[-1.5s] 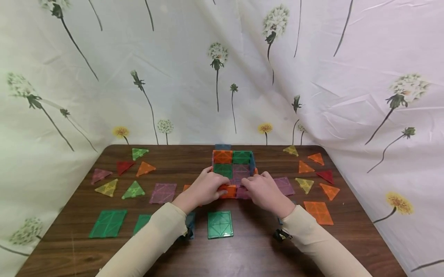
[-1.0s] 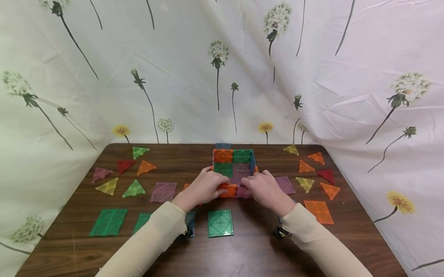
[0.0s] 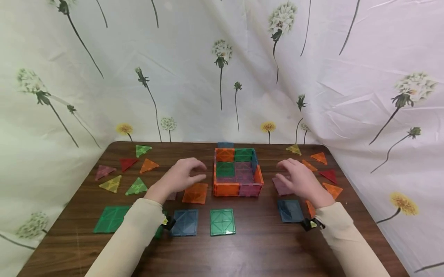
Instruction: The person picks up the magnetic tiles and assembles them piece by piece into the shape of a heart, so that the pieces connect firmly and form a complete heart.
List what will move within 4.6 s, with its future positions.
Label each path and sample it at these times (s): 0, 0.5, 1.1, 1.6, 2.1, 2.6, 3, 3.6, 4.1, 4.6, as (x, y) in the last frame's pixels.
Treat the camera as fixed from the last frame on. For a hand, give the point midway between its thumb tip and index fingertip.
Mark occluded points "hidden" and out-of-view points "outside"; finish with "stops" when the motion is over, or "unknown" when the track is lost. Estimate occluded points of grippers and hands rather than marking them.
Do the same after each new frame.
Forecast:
orange square tile: (195, 193) (196, 194) (195, 194) (194, 169) (223, 153) (227, 156) stops
purple square tile: (282, 186) (283, 186) (284, 181) (270, 154) (256, 153) (247, 157) stops
left hand: (198, 174) (188, 196) (187, 198) (187, 173) (213, 157) (219, 160) (220, 159) (192, 156) (168, 187) (164, 193)
right hand: (266, 173) (276, 188) (276, 182) (260, 158) (245, 157) (237, 159) (236, 158) (251, 161) (271, 179) (276, 214)

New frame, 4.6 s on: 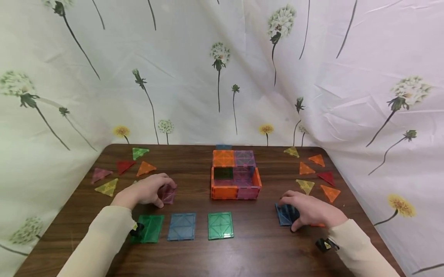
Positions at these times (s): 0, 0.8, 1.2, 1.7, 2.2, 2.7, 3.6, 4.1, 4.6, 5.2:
box of magnetic tiles: (235, 175) (235, 175) (235, 175) (235, 175) (235, 175) (235, 175) (230, 175) (208, 175) (195, 168) (189, 165)
orange square tile: (223, 158) (223, 158) (223, 158) (223, 158) (223, 158) (223, 158) (218, 158) (199, 157) (186, 152) (180, 150)
purple square tile: (244, 158) (244, 158) (244, 158) (244, 158) (244, 158) (244, 158) (240, 158) (220, 157) (207, 152) (201, 150)
purple square tile: (166, 193) (183, 176) (215, 174) (225, 175) (225, 176) (224, 176) (218, 175) (196, 176) (183, 169) (177, 166)
blue square tile: (288, 215) (285, 180) (260, 173) (249, 175) (248, 176) (247, 175) (241, 176) (220, 176) (205, 169) (199, 165)
left hand: (161, 196) (180, 182) (211, 176) (221, 180) (221, 180) (213, 181) (203, 182) (181, 182) (167, 175) (161, 170)
right hand: (274, 217) (271, 186) (247, 178) (236, 179) (235, 180) (244, 179) (239, 179) (218, 178) (203, 171) (200, 167)

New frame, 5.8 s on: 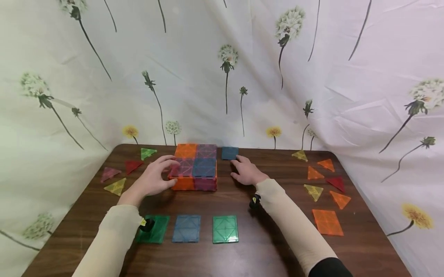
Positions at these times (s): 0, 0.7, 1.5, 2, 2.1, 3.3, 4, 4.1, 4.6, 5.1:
blue square tile: (230, 154) (243, 164) (256, 189) (258, 204) (260, 210) (263, 224) stops
green triangle tile: (140, 193) (140, 193) (140, 193) (140, 193) (140, 193) (144, 188) (161, 172) (180, 176) (224, 184) (224, 188)
yellow triangle tile: (314, 192) (314, 192) (314, 192) (314, 192) (314, 192) (313, 190) (298, 180) (283, 179) (243, 185) (239, 187)
left hand: (170, 172) (174, 172) (174, 173) (163, 183) (160, 183) (140, 189) (159, 171) (178, 174) (223, 182) (226, 186)
right hand: (222, 166) (237, 176) (253, 204) (255, 221) (257, 226) (303, 192) (286, 183) (273, 182) (234, 187) (231, 190)

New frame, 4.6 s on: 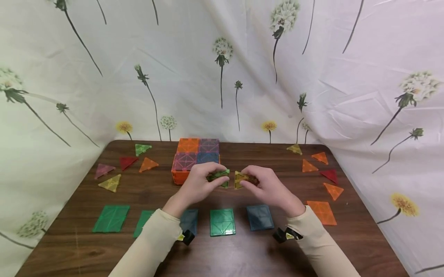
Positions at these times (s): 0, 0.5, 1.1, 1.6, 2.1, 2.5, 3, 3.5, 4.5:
green triangle tile: (221, 178) (222, 181) (228, 187) (230, 189) stops
yellow triangle tile: (240, 179) (236, 181) (237, 188) (239, 190) stops
orange triangle tile: (148, 165) (148, 165) (148, 165) (149, 165) (151, 165) (150, 170) (147, 178) (181, 187) (221, 194)
left hand: (219, 177) (222, 180) (211, 182) (152, 164) (143, 167) (143, 174) (141, 177) (176, 190) (213, 195)
right hand: (231, 182) (227, 184) (228, 189) (233, 193) stops

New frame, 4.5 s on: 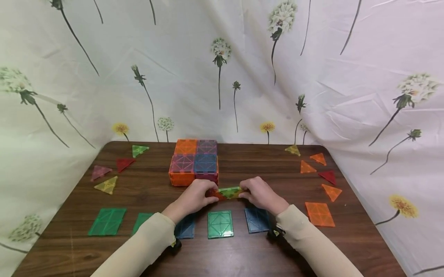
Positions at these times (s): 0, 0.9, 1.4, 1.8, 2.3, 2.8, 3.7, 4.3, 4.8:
green triangle tile: (228, 192) (246, 174) (242, 160) stops
yellow triangle tile: (238, 193) (252, 182) (242, 169) (242, 170) stops
orange triangle tile: (218, 195) (238, 173) (240, 162) stops
orange triangle tile: (307, 168) (307, 168) (307, 168) (307, 168) (307, 168) (307, 168) (305, 167) (303, 166) (297, 173)
left hand: (210, 196) (193, 195) (194, 197) (192, 196) (189, 196) (181, 199) (111, 187) (100, 188) (99, 185)
right hand: (234, 196) (245, 187) (233, 178) (232, 178) (232, 179) (236, 186) (294, 168) (292, 170) (286, 174)

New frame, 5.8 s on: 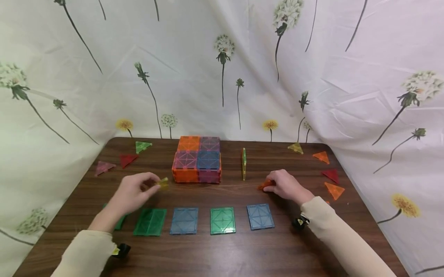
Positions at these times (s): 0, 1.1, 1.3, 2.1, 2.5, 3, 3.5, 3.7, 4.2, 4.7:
yellow triangle tile: (161, 183) (230, 189) (229, 189) (228, 189) stops
orange triangle tile: (266, 185) (238, 191) stops
red triangle tile: (127, 159) (127, 159) (127, 159) (129, 159) (130, 159) (131, 165) (130, 165) (140, 168) (184, 187) (212, 195)
left hand: (151, 185) (217, 189) (217, 189) (134, 156) (122, 164) (121, 167) (123, 165) (135, 168) (177, 186) (200, 193)
right hand: (256, 189) (227, 195) stops

